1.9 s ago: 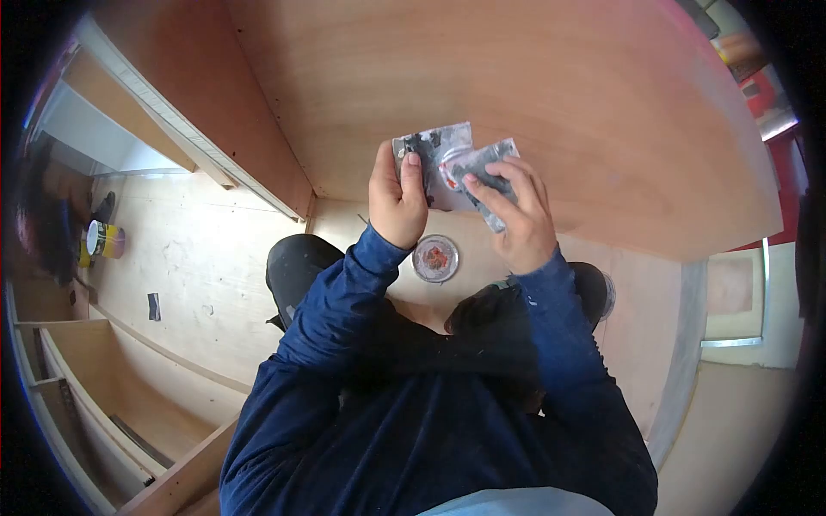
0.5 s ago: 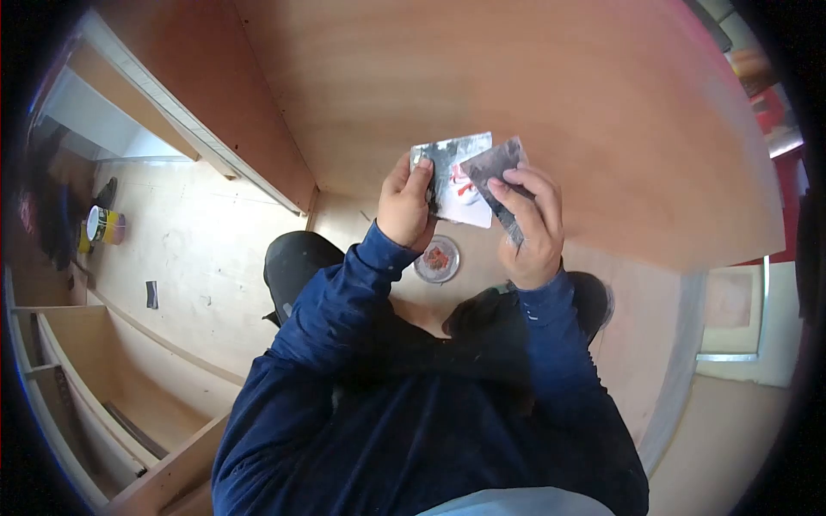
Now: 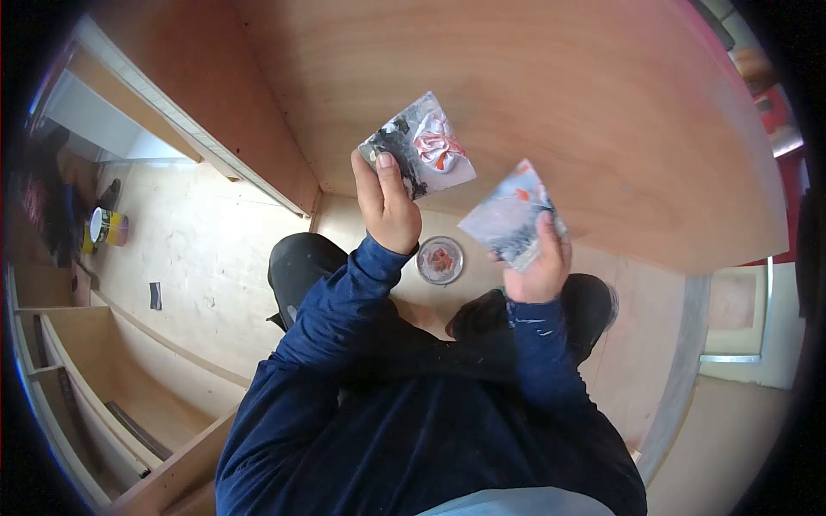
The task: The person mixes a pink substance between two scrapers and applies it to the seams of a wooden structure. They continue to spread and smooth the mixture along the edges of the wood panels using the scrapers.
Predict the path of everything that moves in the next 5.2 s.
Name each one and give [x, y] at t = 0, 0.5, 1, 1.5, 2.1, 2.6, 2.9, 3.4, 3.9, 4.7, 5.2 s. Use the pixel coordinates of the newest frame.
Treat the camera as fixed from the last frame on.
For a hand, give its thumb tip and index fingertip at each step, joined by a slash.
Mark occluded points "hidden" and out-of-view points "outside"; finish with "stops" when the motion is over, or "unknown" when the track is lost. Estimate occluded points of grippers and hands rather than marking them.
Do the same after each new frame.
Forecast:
metal scraper with black stains: [418, 148] [478, 215] [451, 175] [444, 171] [407, 147] [455, 191] [438, 171] [439, 173] [432, 163] [444, 176] [433, 170]
gray metal scraper: [512, 215] [538, 181] [507, 207] [508, 180] [519, 203] [544, 154] [482, 185] [516, 180] [502, 204] [482, 190] [504, 190]
left hand: [385, 154]/[396, 150] [455, 205]/[452, 198] [418, 163]/[435, 151] [418, 168]/[424, 158] [377, 159]/[379, 149] [425, 177]/[427, 168] [399, 159]/[418, 147] [407, 166]/[415, 157] [391, 159]/[406, 148] [412, 166]/[434, 157] [402, 166]/[412, 160]
right hand: [518, 217]/[529, 196] [571, 194]/[556, 173] [505, 231]/[500, 201] [519, 219]/[499, 187] [537, 209]/[537, 186] [543, 181]/[548, 159] [494, 224]/[479, 193] [523, 218]/[494, 186] [514, 221]/[499, 191] [518, 221]/[525, 186] [519, 228]/[498, 202]

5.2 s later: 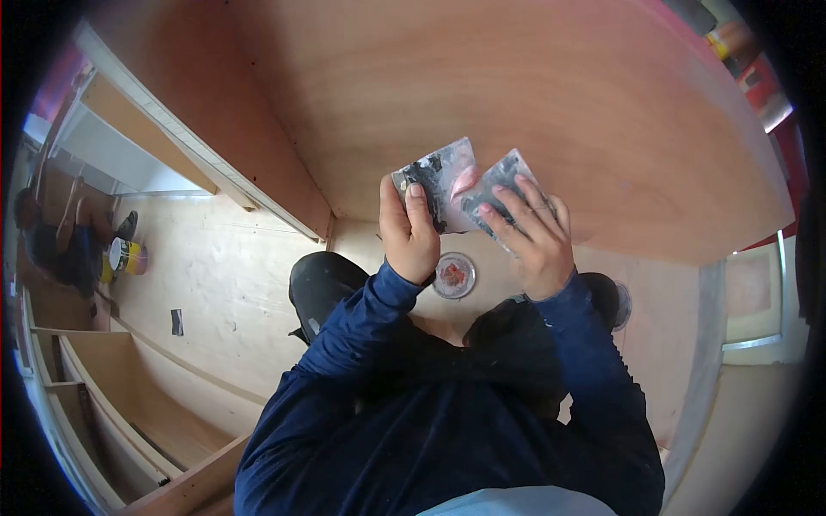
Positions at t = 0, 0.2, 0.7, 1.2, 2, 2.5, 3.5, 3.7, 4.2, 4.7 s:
metal scraper with black stains: [439, 186] [443, 191] [430, 181] [463, 222] [451, 196] [448, 196] [446, 180] [452, 179] [438, 187] [431, 173]
gray metal scraper: [502, 197] [504, 185] [528, 198] [522, 198] [512, 209] [483, 206] [508, 206] [535, 172] [497, 216] [519, 221]
left hand: [411, 184]/[420, 178] [420, 187]/[426, 183] [398, 184]/[407, 179] [442, 218]/[440, 211] [423, 192]/[429, 188] [417, 190]/[424, 177] [415, 182]/[413, 176] [420, 178]/[421, 171] [411, 189]/[414, 182] [398, 182]/[401, 162]
right hand: [519, 231]/[498, 208] [523, 221]/[498, 199] [537, 221]/[527, 198] [532, 205]/[535, 191] [528, 239]/[507, 212] [511, 227]/[480, 195] [523, 206]/[520, 195] [553, 185]/[548, 162] [492, 225]/[490, 192] [546, 217]/[530, 203]

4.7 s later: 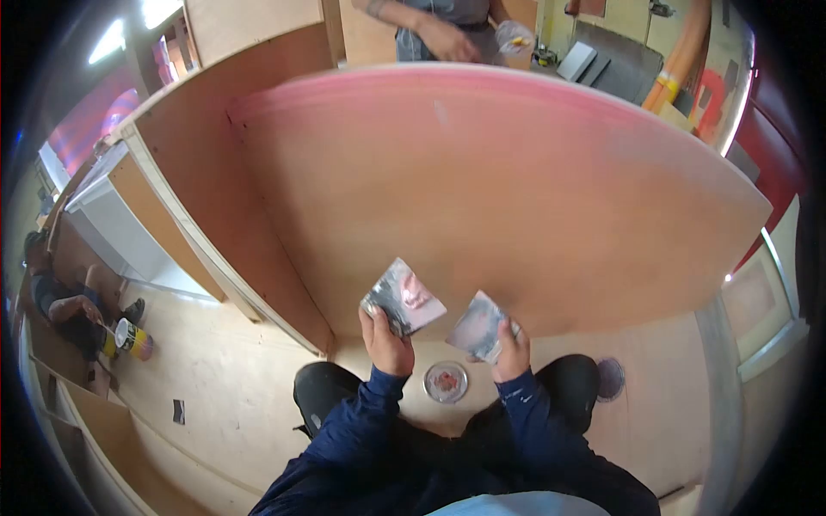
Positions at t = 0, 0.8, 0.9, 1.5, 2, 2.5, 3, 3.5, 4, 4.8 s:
metal scraper with black stains: [404, 298] [410, 312] [424, 322] [414, 311] [413, 311] [415, 310] [419, 313] [398, 303] [436, 329] [418, 308]
gray metal scraper: [481, 328] [465, 321] [476, 310] [439, 316] [440, 317] [475, 310] [448, 312] [478, 329] [494, 293] [515, 308]
left hand: [379, 307]/[380, 291] [399, 323]/[395, 314] [410, 330]/[407, 321] [396, 315]/[400, 309] [396, 314]/[399, 308] [397, 312]/[400, 308] [405, 311]/[408, 306] [382, 312]/[383, 307] [414, 326]/[412, 318] [390, 311]/[410, 300]
right hand: [503, 320]/[491, 311] [484, 318]/[478, 309] [494, 312]/[489, 302] [447, 334]/[443, 307] [443, 335]/[439, 308] [491, 335]/[466, 310] [480, 332]/[447, 311] [495, 327]/[491, 313] [503, 306]/[502, 294] [521, 324]/[520, 311]

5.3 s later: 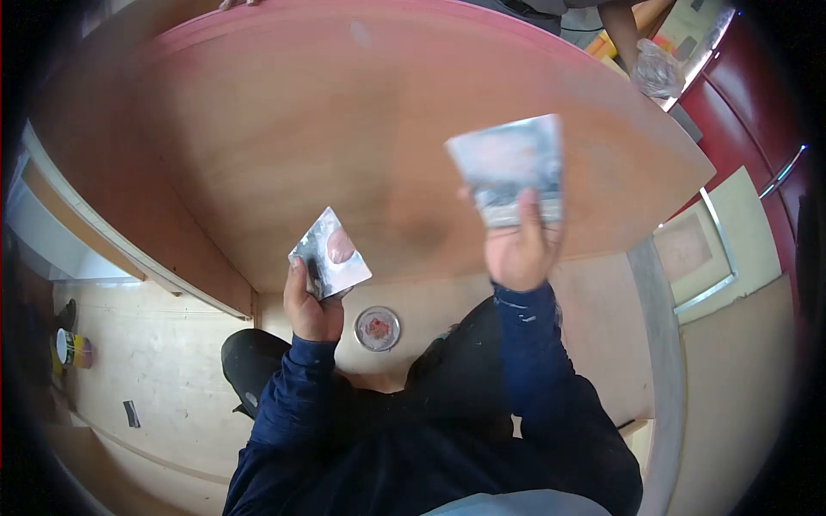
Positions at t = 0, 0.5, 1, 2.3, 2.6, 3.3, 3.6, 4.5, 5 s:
metal scraper with black stains: [329, 254] [314, 256] [312, 255] [306, 247] [336, 272] [323, 262] [316, 255] [320, 253] [334, 233]
gray metal scraper: [508, 168] [419, 266] [390, 268] [385, 269] [394, 253] [375, 243] [380, 281] [430, 247] [525, 225]
left hand: [297, 261]/[315, 245] [286, 264]/[296, 249] [291, 264]/[301, 254] [290, 258]/[298, 253] [334, 277]/[331, 276] [306, 268]/[304, 261] [295, 258]/[300, 249] [300, 261]/[300, 249] [311, 242]/[311, 230]
right hand: [553, 205]/[549, 182] [464, 266]/[432, 242] [412, 308]/[381, 274] [410, 267]/[404, 252] [414, 257]/[410, 244] [383, 265]/[382, 239] [395, 286]/[392, 265] [439, 266]/[440, 230] [530, 248]/[533, 215]

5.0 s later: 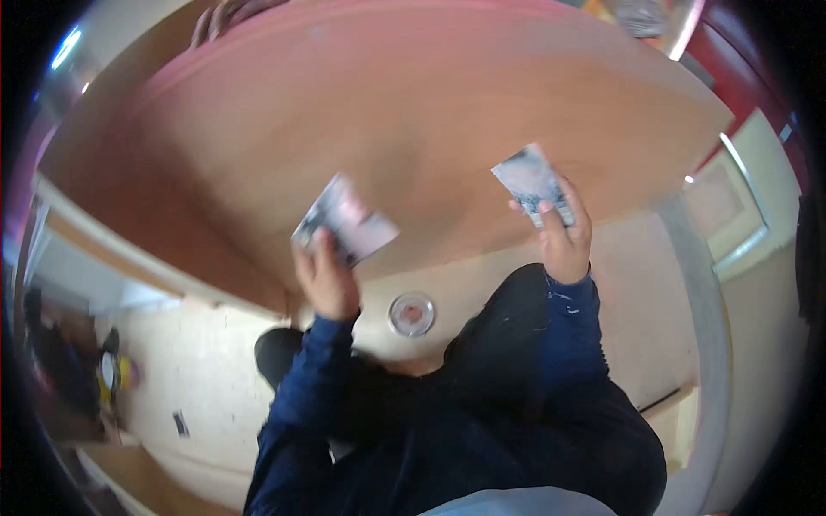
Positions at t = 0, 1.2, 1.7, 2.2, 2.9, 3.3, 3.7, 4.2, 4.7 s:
metal scraper with black stains: [345, 222] [292, 242] [297, 238] [297, 238] [297, 237] [300, 236] [331, 232] [326, 210] [266, 224]
gray metal scraper: [533, 186] [421, 0] [408, 3] [403, 55] [372, 11] [370, 15] [363, 206] [423, 223] [405, 164]
left hand: [323, 234]/[322, 223] [271, 249]/[271, 239] [277, 241]/[276, 231] [279, 239]/[280, 231] [280, 241]/[282, 231] [281, 242]/[281, 233] [310, 237]/[319, 221] [305, 222]/[310, 215] [253, 236]/[250, 226]
right hand: [542, 209]/[540, 175] [417, 36]/outside [406, 33]/outside [399, 83]/[376, 36] [362, 43]/[345, 2] [364, 48]/[342, 11] [379, 215]/[340, 186] [442, 244]/[410, 213] [419, 196]/[391, 172]

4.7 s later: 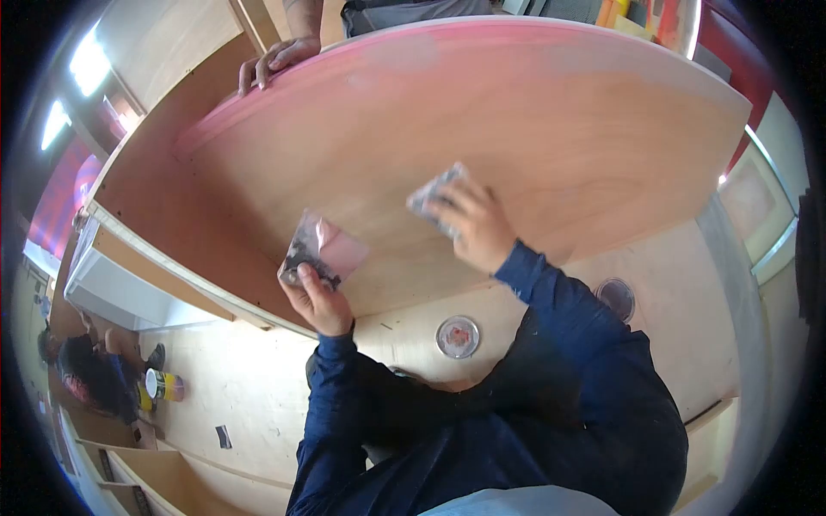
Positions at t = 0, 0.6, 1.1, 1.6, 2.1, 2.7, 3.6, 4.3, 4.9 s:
metal scraper with black stains: [321, 253] [352, 274] [361, 273] [361, 274] [360, 274] [361, 273] [394, 263] [371, 234] [370, 284]
gray metal scraper: [440, 199] [477, 57] [473, 56] [472, 71] [454, 62] [447, 60] [433, 269] [440, 260] [519, 56]
left hand: [310, 264]/[307, 255] [334, 280]/[333, 271] [347, 275]/[346, 268] unknown
right hand: [454, 226]/[428, 207] [473, 81]/[461, 51] [469, 80]/[457, 50] [471, 92]/[453, 63] [455, 87]/[436, 54] [447, 83]/[428, 51] [449, 285]/[423, 263] [460, 273]/[429, 253] [523, 82]/[505, 48]

